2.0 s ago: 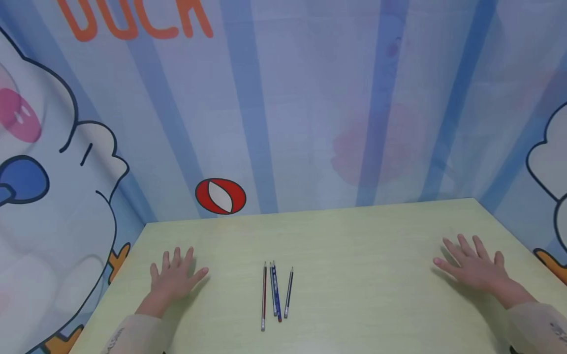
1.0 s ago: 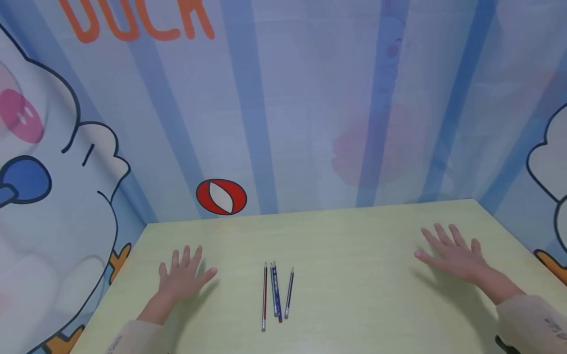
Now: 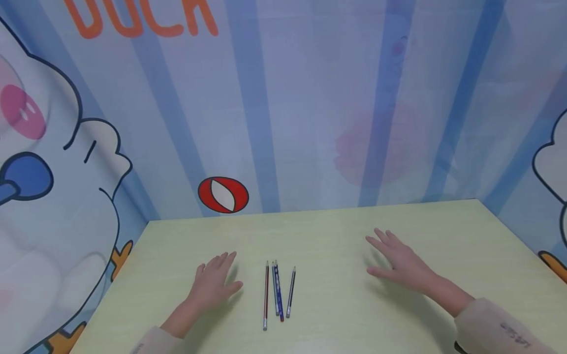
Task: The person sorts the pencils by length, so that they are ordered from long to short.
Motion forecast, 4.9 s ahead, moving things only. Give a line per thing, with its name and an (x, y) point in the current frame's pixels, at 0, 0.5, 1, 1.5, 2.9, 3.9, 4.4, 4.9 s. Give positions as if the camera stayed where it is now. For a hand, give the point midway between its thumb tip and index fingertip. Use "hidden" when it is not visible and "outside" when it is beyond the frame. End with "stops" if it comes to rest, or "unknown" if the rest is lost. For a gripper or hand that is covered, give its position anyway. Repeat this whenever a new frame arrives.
red striped pencil: (267, 295) (267, 295) (267, 295) (267, 295) (266, 295) (265, 295) (264, 290) (279, 277)
blue patterned pencil: (279, 290) (279, 290) (279, 290) (279, 290) (282, 290) (282, 290) (284, 284) (298, 270)
left hand: (242, 259) (254, 261) (261, 268) (266, 273) (269, 277) (269, 277) (268, 270) (279, 258)
right hand: (360, 247) (333, 253) (311, 258) (290, 264) (277, 274) (278, 275) (281, 269) (294, 260)

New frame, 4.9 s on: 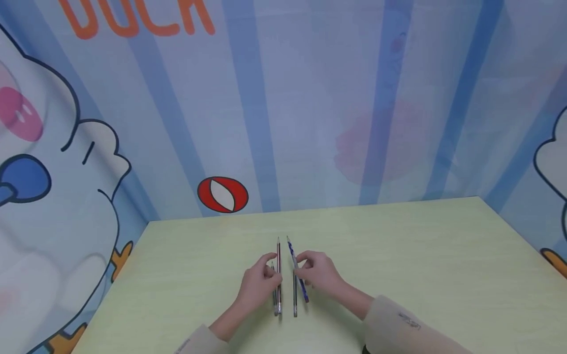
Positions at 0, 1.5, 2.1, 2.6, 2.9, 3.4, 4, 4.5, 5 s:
red striped pencil: (279, 276) (314, 281) (330, 269) (332, 261) stops
blue patterned pencil: (298, 269) (322, 283) (348, 283) (358, 284) (360, 283) (362, 284) (361, 281) (351, 265) (345, 260)
left hand: (278, 258) (314, 267) (328, 257) (330, 249) stops
right hand: (294, 260) (316, 273) (340, 272) (350, 272) (352, 273) (353, 272) (353, 269) (344, 253) (338, 248)

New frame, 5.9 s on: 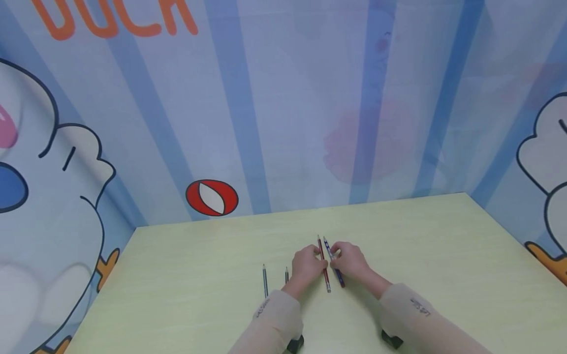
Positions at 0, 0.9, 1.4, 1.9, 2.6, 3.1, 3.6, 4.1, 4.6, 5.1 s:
short dark blue striped pencil: (287, 276) (287, 276) (287, 276) (287, 276) (287, 276) (287, 276) (287, 276) (282, 297) (284, 296) (285, 294)
left hand: (319, 250) (320, 251) (320, 251) (319, 252) (304, 259) (276, 260) (268, 265) (268, 270) stops
right hand: (327, 252) (326, 253) (327, 254) (330, 259) (322, 270) (300, 273) (285, 274) stops

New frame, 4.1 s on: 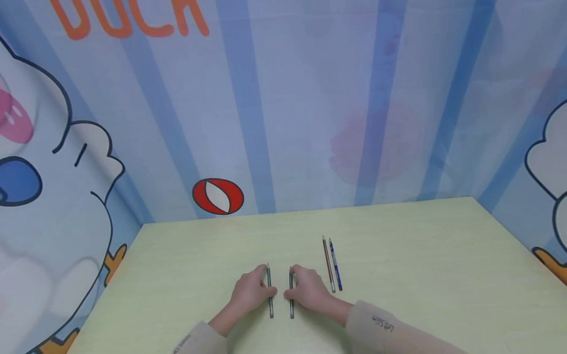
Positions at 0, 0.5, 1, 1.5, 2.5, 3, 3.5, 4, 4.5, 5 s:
green striped pencil: (270, 290) (270, 289) (270, 288) (269, 283) (288, 271) (296, 277) (299, 279) (311, 278) (333, 265) (343, 257)
short dark blue striped pencil: (291, 292) (293, 291) (295, 289) (295, 285) (303, 272) (307, 277) (309, 279) (328, 281) (353, 274) (366, 272)
left hand: (272, 269) (271, 271) (270, 271) (270, 268) (288, 257) (296, 263) (299, 264) (309, 264) (328, 254) (336, 243)
right hand: (286, 275) (288, 274) (289, 274) (292, 269) (297, 258) (299, 263) (301, 265) (316, 266) (341, 261) (353, 260)

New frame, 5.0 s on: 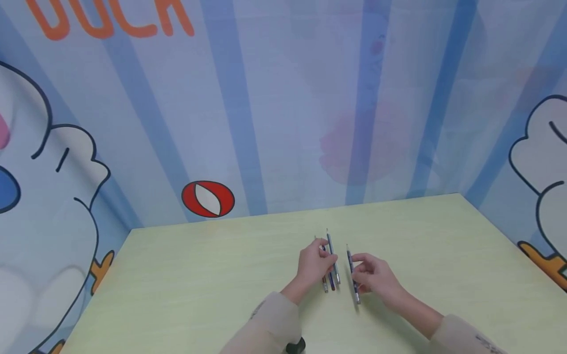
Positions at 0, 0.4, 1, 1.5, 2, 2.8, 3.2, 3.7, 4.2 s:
short dark blue striped pencil: (353, 274) (356, 272) (358, 273) (360, 273) (362, 273) (360, 272) (353, 260) (347, 256) (347, 262)
left hand: (328, 243) (333, 243) (337, 249) (337, 254) (334, 255) stops
right hand: (345, 259) (348, 259) (350, 259) (352, 258) (354, 258) (352, 256) (346, 247) (340, 245) (339, 250)

